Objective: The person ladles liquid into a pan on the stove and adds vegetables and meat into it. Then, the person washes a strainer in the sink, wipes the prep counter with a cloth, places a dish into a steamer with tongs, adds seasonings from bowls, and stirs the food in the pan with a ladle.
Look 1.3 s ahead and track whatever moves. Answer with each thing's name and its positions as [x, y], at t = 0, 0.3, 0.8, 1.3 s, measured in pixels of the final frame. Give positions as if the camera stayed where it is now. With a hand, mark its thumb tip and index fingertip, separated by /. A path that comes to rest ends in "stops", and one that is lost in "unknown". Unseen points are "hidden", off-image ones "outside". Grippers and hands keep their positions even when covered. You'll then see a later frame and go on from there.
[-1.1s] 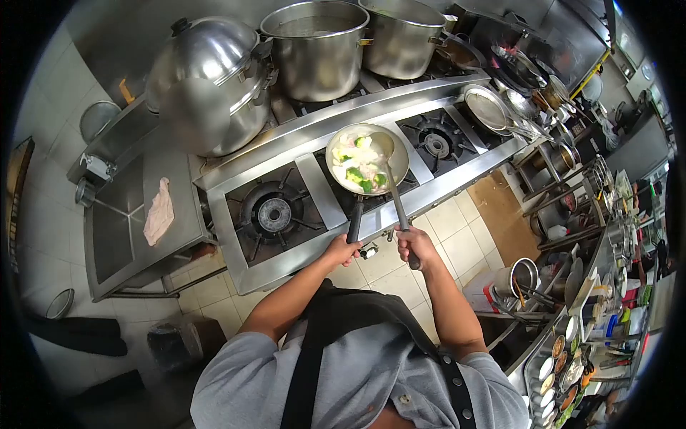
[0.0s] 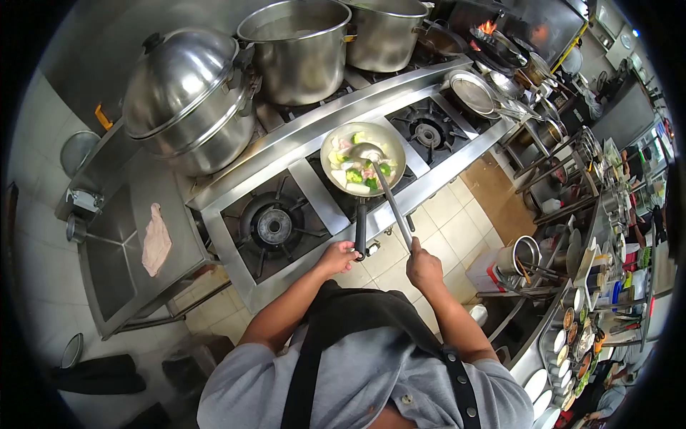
long-handled metal ladle: [389, 196] [401, 187] [387, 183] [400, 208]
right hand: [412, 258]/[416, 245] [417, 248]/[419, 241] [419, 237]/[417, 223] [429, 272]/[427, 258]

